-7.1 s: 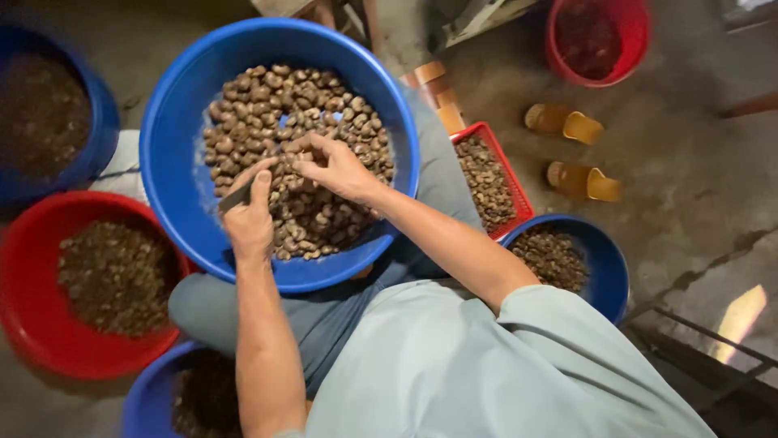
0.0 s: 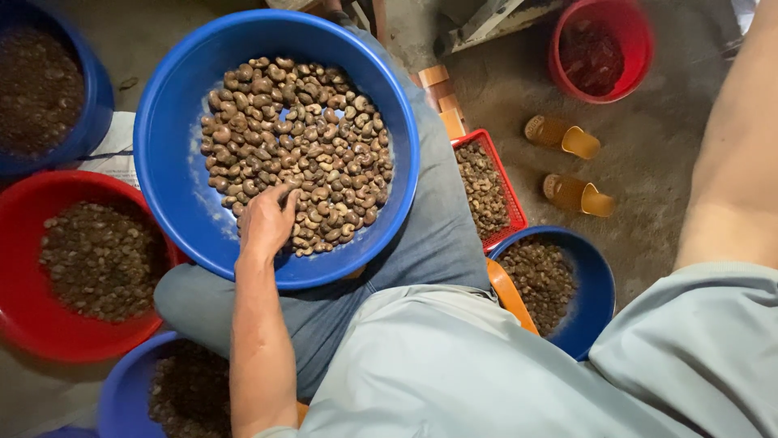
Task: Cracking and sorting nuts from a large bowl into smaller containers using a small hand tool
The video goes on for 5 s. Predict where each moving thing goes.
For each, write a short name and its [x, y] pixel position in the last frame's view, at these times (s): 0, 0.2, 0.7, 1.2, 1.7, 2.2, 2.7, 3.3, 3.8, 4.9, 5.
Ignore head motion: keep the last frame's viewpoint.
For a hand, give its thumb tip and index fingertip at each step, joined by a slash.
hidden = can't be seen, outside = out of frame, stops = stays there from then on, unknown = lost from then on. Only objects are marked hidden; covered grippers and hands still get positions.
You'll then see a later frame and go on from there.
small dark metal knife: [283, 198] [283, 199] [284, 200] [281, 196] [278, 197] [242, 196] [237, 196] [238, 195] [241, 195] [231, 196] [230, 195]
left hand: [294, 195]/[293, 192] [294, 196]/[292, 193] [293, 196]/[290, 192] [293, 192]/[293, 190] [288, 196]/[283, 180] [261, 171]/[268, 162] [265, 171]/[268, 164] [270, 173]/[275, 167] [267, 173]/[271, 167] [263, 172]/[270, 164] [259, 172]/[267, 163]
right hand: [727, 110]/[727, 107] [701, 114]/[699, 111] [644, 53]/[640, 45] unknown

